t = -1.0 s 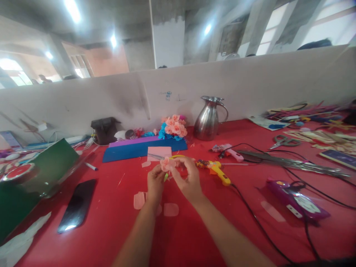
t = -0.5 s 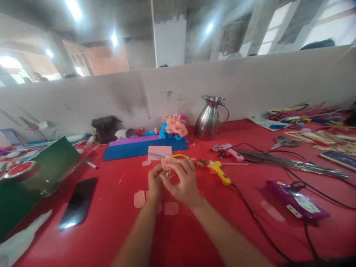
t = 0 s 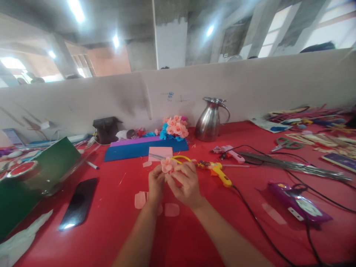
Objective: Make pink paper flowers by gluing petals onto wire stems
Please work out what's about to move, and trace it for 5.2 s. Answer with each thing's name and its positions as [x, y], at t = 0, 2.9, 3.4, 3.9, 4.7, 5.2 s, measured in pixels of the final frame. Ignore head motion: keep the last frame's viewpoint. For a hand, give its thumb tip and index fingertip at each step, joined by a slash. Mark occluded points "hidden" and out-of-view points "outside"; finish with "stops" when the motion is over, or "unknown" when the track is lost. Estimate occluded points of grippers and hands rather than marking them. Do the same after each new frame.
pink paper flower on a wire stem: [168, 165] [169, 166] [170, 169] [172, 176] [137, 164] [142, 165]
left hand: [170, 170]/[171, 169] [173, 170]/[173, 166] [173, 171]/[176, 169] [170, 179]/[174, 177] [139, 168]/[141, 166] [144, 170]/[143, 167]

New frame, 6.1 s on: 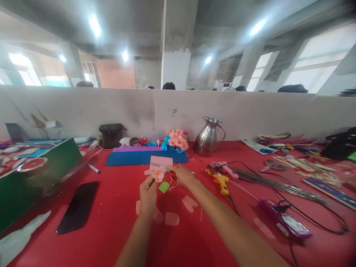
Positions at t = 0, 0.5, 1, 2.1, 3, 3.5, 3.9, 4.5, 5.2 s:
scissors with yellow and red handles: [169, 170] [176, 161] [176, 195] [176, 198] [178, 201] [178, 203] [180, 206] [183, 177] [175, 171]
left hand: [160, 178]/[161, 174] [162, 178]/[164, 174] [166, 181]/[166, 177] [167, 182]/[167, 179] [163, 180]/[164, 174] [161, 178]/[162, 172] [161, 177]/[161, 172] [165, 179]/[166, 176] [164, 179]/[164, 179]
right hand: [176, 180]/[174, 170] [182, 173]/[177, 160] [185, 206]/[175, 200] [182, 203]/[174, 198] [183, 207]/[175, 200] [183, 209]/[175, 200] [185, 214]/[177, 204] [193, 185]/[183, 174] [192, 179]/[187, 177]

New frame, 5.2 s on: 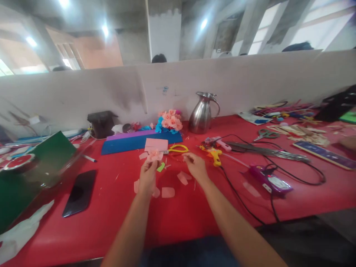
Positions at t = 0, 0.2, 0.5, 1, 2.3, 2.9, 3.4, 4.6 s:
pink paper flower on a wire stem: [155, 156] [163, 160] [165, 162] [160, 158] [164, 159] [165, 162] [164, 160] [143, 157]
left hand: [157, 159]/[158, 159] [164, 163]/[164, 159] [167, 165]/[168, 161] [162, 162]/[162, 163] [176, 170]/[172, 165] [172, 168]/[171, 167] [172, 167]/[172, 166] [154, 160]/[153, 158]
right hand: [186, 157]/[182, 155] [177, 159]/[175, 161] [175, 163]/[173, 166] [184, 163]/[180, 163] [178, 165]/[178, 166] [175, 168]/[176, 169] [176, 167]/[177, 169] [184, 179]/[174, 171]

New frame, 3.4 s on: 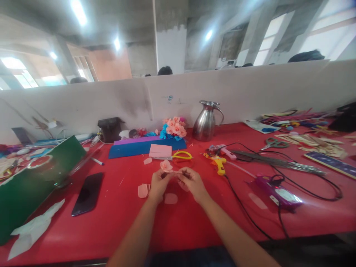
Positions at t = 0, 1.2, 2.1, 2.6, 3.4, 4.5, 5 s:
pink paper flower on a wire stem: [166, 166] [147, 163] [156, 163] [161, 166] [154, 164] [151, 168] [149, 164]
pink paper petal: hidden [184, 186] [169, 170] [170, 170] [166, 170] [163, 172] [162, 171]
left hand: [174, 173]/[174, 172] [157, 166]/[156, 164] [166, 169]/[167, 168] [172, 172]/[171, 173] [166, 169]/[163, 172] [164, 174]/[164, 174] [162, 169]/[162, 171]
right hand: [177, 173]/[179, 175] [186, 186]/[176, 177] [168, 174]/[171, 173] [172, 172]/[174, 174] [179, 167]/[176, 171] [167, 171]/[166, 167] [166, 168]/[167, 170]

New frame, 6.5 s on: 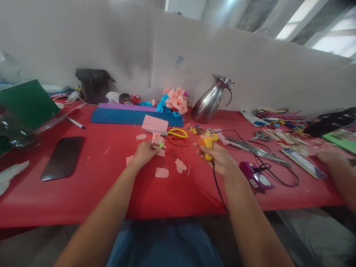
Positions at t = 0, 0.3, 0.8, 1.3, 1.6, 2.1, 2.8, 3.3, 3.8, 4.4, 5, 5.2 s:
pink paper flower on a wire stem: [157, 139] [158, 139] [160, 140] [161, 141] [161, 141] [161, 141] [160, 138] [162, 142] [158, 134] stops
yellow hot glue gun: [209, 142] [193, 147] [187, 148] [184, 149] [183, 148] [184, 146] [206, 143] [209, 145] stops
pink paper petal: [160, 149] [161, 151] [162, 152] [162, 151] [162, 151] [162, 151] [163, 150] [171, 148] [175, 134] [171, 132] [166, 132] [166, 133]
left hand: [159, 150]/[159, 147] [158, 151]/[159, 146] [156, 152]/[159, 148] [157, 153]/[161, 148] [159, 153]/[161, 148] [160, 152]/[161, 149] [162, 150]/[160, 149] [164, 150]/[162, 148] [157, 139]/[160, 143] [159, 139]/[160, 142] stops
right hand: [200, 147]/[200, 144] [188, 158]/[193, 156] [184, 155]/[183, 155] [181, 156]/[180, 156] [180, 155]/[180, 156] [181, 152]/[180, 150] [203, 143]/[203, 150] [170, 150]/[166, 148] [180, 133]/[176, 133] [176, 133]/[173, 133] [169, 133]/[166, 133] [168, 133]/[165, 134]

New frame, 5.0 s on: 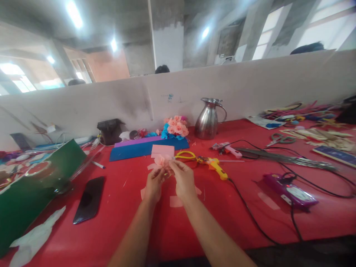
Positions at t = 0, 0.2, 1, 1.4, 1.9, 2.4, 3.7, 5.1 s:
pink paper flower on a wire stem: [161, 162] [161, 162] [161, 165] [162, 164] [164, 164] [166, 164] [167, 165] [168, 168]
left hand: [165, 168]/[166, 169] [165, 169]/[166, 168] [167, 170]/[168, 166] [167, 170]/[170, 166] [168, 172]/[168, 170] [168, 173]/[168, 175] [172, 176]/[173, 172] [168, 173]/[168, 172]
right hand: [170, 161]/[168, 161] [169, 162]/[167, 162] [166, 168]/[163, 164] [167, 169]/[163, 167] [170, 172]/[167, 169] [180, 167]/[177, 163] [170, 172]/[168, 172] [176, 167]/[175, 170]

